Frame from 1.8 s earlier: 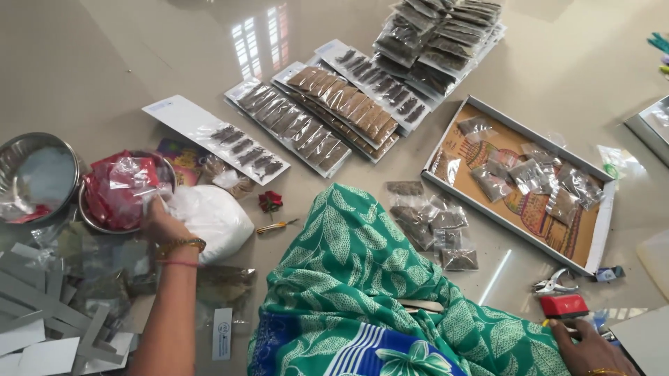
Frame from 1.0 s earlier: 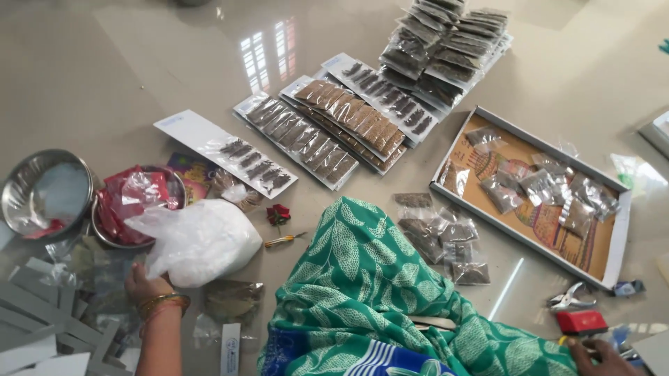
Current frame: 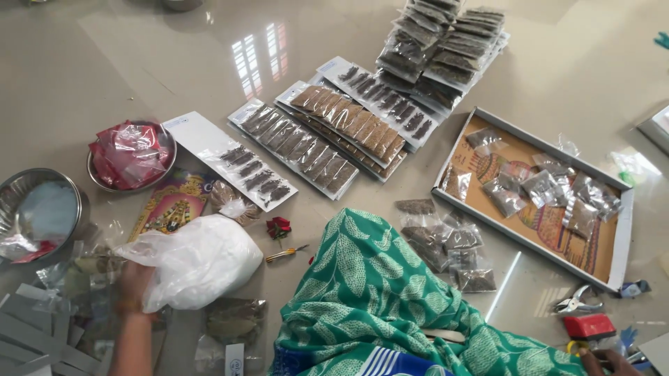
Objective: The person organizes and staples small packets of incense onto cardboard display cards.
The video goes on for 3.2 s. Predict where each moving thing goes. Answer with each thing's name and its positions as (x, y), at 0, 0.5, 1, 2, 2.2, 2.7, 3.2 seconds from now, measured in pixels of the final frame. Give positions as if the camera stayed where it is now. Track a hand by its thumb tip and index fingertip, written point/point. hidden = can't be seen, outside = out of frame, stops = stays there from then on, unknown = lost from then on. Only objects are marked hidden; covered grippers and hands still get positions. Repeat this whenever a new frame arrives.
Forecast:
white plastic bag: (199, 261) (209, 243) (218, 199) stops
colourful printed cardboard sheet: (170, 207) (170, 207) (170, 207) (168, 240) (176, 243) (160, 279) (108, 258)
white display card partly filled with dark packets: (230, 162) (230, 162) (245, 141) stops
left hand: (143, 250)/(149, 248) (246, 272)/(180, 271) (240, 233)/(181, 218) (174, 280)/(162, 261) (178, 292)/(165, 259) (110, 286)/(106, 291) (53, 301)/(36, 277)
right hand: (577, 350)/(590, 354) (577, 339)/(586, 339) (581, 327)/(590, 331) (586, 349)/(600, 351) (588, 350)/(604, 355) (589, 352)/(605, 353) (583, 342)/(600, 346)

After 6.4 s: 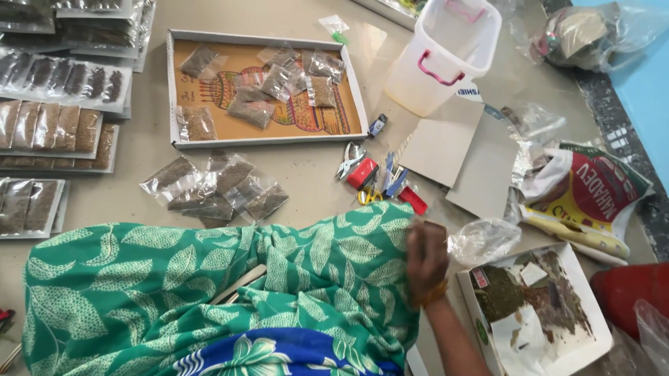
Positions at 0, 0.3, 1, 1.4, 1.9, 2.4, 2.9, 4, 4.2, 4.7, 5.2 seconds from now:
grey cardboard sheets: (462, 153) (462, 153) (462, 153) (460, 147) (454, 140) (446, 136) (476, 151) (471, 170) stops
right hand: (410, 232)/(410, 220) (395, 182)/(400, 170) (407, 197)/(418, 190) (470, 194)/(452, 198) (451, 171)/(455, 169) (429, 159)/(431, 159) (490, 189)/(495, 191) (371, 218)/(385, 195) (380, 241)/(396, 212) unknown

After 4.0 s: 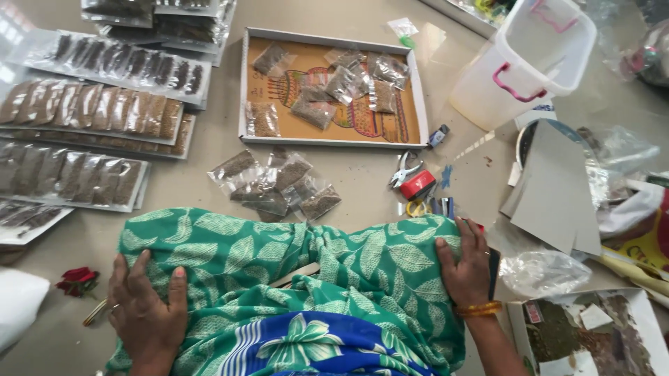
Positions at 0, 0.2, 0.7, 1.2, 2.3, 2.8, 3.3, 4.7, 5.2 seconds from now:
long white paper strip: hidden hidden hidden hidden (630, 273) (558, 227) (399, 188) hidden hidden
small white label card: hidden hidden hidden hidden (132, 371) (99, 355) (278, 298) hidden hidden
left hand: (181, 275)/(142, 255) (165, 304)/(135, 279) unknown
right hand: (443, 242)/(459, 219) (449, 266)/(468, 239) unknown

